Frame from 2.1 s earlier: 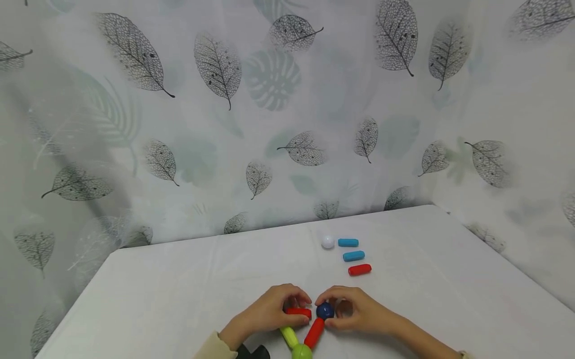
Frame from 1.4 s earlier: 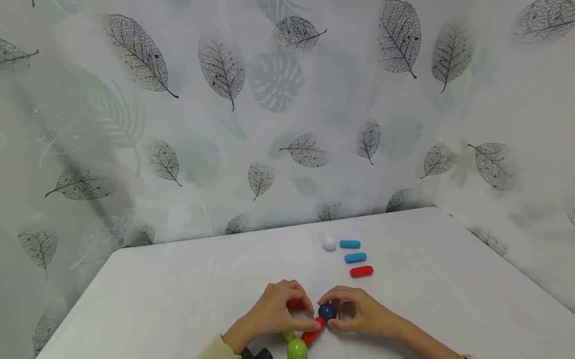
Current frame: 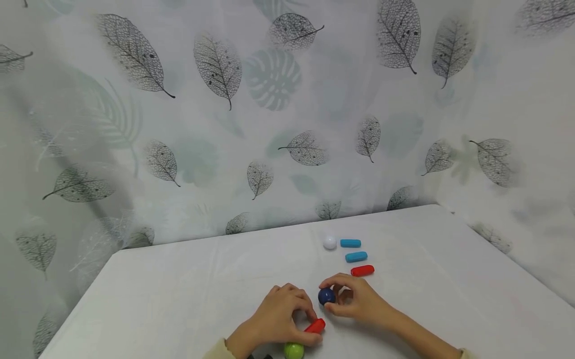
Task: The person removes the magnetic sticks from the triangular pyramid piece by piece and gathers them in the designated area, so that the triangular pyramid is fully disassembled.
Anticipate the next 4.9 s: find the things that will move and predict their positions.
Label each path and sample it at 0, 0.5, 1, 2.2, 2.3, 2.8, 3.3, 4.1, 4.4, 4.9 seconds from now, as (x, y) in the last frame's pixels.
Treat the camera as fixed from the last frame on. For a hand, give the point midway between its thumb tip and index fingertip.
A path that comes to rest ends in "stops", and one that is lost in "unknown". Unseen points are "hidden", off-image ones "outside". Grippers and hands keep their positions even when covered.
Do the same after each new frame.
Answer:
dark blue magnetic ball: (326, 296) (330, 265) (331, 254) (335, 260) (338, 260) (338, 260) (338, 260) (330, 257) stops
green magnetic ball: (294, 350) (294, 347) (298, 344) (298, 339) stops
left hand: (322, 332) (321, 325) (318, 318) (309, 314) (307, 312) (303, 311) (306, 299) (335, 257) (339, 262) (335, 263)
right hand: (326, 298) (331, 267) (331, 255) (332, 263) (331, 268) (342, 258) (347, 256) (341, 259) (343, 258) (349, 258)

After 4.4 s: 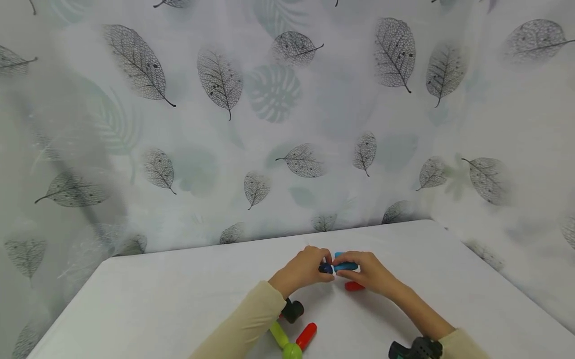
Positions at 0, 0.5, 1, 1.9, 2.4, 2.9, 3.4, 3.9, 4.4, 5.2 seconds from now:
dark blue magnetic ball: hidden hidden hidden hidden hidden hidden hidden hidden (269, 313) (286, 322)
green magnetic ball: (292, 352) (292, 352) (292, 352) (292, 352) (292, 352) (294, 354) (294, 356) (292, 356) (292, 356) outside
red magnetic stick: (306, 336) (306, 336) (306, 336) (306, 336) (304, 338) (310, 339) (315, 333) (342, 324) (359, 306) (364, 300)
red magnetic stick: (287, 309) (287, 309) (287, 309) (287, 309) (287, 309) (293, 310) (294, 314) (293, 313) (290, 312) (308, 322)
yellow-green magnetic stick: (279, 334) (279, 334) (279, 334) (279, 334) (279, 334) (282, 334) (282, 337) (280, 336) (280, 335) (298, 347)
left hand: (334, 274) (331, 275) (331, 272) (300, 299) (298, 332) (298, 351) (298, 353) (295, 352) (281, 319) (294, 322)
right hand: (339, 270) (344, 270) (345, 271) (322, 320) (307, 337) (311, 339) (316, 334) (344, 325) (360, 309) (365, 298)

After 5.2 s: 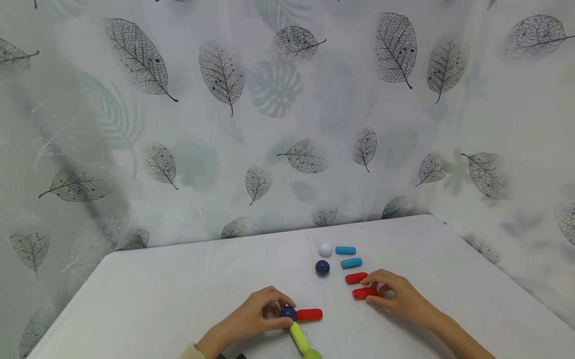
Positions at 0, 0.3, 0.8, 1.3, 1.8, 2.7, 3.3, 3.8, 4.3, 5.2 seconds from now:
dark blue magnetic ball: (287, 314) (297, 316) (308, 327) (311, 329) (312, 331) (309, 327) (302, 324) (300, 331) (295, 334) (297, 337)
green magnetic ball: (312, 355) (318, 358) hidden hidden hidden hidden (342, 358) outside (344, 346) (345, 353)
red magnetic stick: (309, 314) (319, 315) (332, 328) (334, 329) (338, 331) (366, 317) (375, 310) stops
yellow-green magnetic stick: (299, 337) (307, 341) (317, 350) (319, 351) (318, 352) (320, 349) stops
left hand: (295, 315) (304, 316) (316, 327) (320, 328) (321, 329) (318, 325) (314, 323) (321, 341) (320, 341) (325, 343)
right hand: (366, 292) (364, 291) (345, 316) (336, 329) (339, 330) (368, 320) (377, 313) (374, 308) (360, 322) (341, 354)

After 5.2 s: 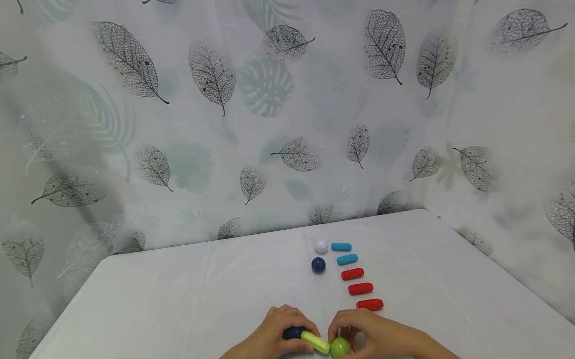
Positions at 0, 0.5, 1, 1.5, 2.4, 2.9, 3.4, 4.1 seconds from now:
dark blue magnetic ball: (293, 334) (290, 331) (287, 323) (288, 322) (288, 326) (287, 324) (289, 324) (301, 336)
green magnetic ball: (341, 348) (332, 336) (323, 317) (324, 287) (323, 285) (321, 286) (334, 289) (334, 289)
yellow-green magnetic stick: (315, 342) (313, 334) (308, 321) (309, 323) (310, 331) (310, 329) (312, 325) (325, 337)
left hand: (320, 339) (316, 332) (312, 320) (311, 321) (312, 329) (311, 327) (312, 325) (314, 335)
right hand: (336, 349) (334, 336) (328, 317) (324, 292) (323, 288) (322, 290) (318, 311) (323, 338)

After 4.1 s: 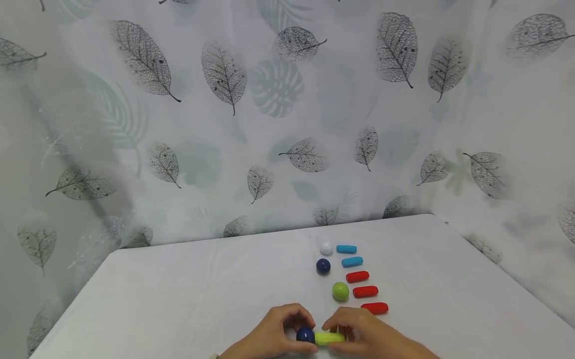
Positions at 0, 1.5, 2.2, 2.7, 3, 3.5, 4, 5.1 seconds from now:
dark blue magnetic ball: (305, 336) (306, 336) (306, 333) (324, 325) (338, 323) (346, 326) stops
green magnetic ball: (341, 291) (341, 291) (341, 291) (341, 291) (341, 291) (341, 291) (354, 287) (335, 282)
yellow-green magnetic stick: (330, 338) (329, 340) (338, 346) (375, 336) (384, 333) stops
left hand: (319, 336) (320, 337) (319, 335) (337, 326) (350, 324) (358, 330) (355, 297) (343, 290)
right hand: (327, 339) (332, 330) (339, 346) (374, 336) (382, 334) (381, 316) (363, 293) (363, 291)

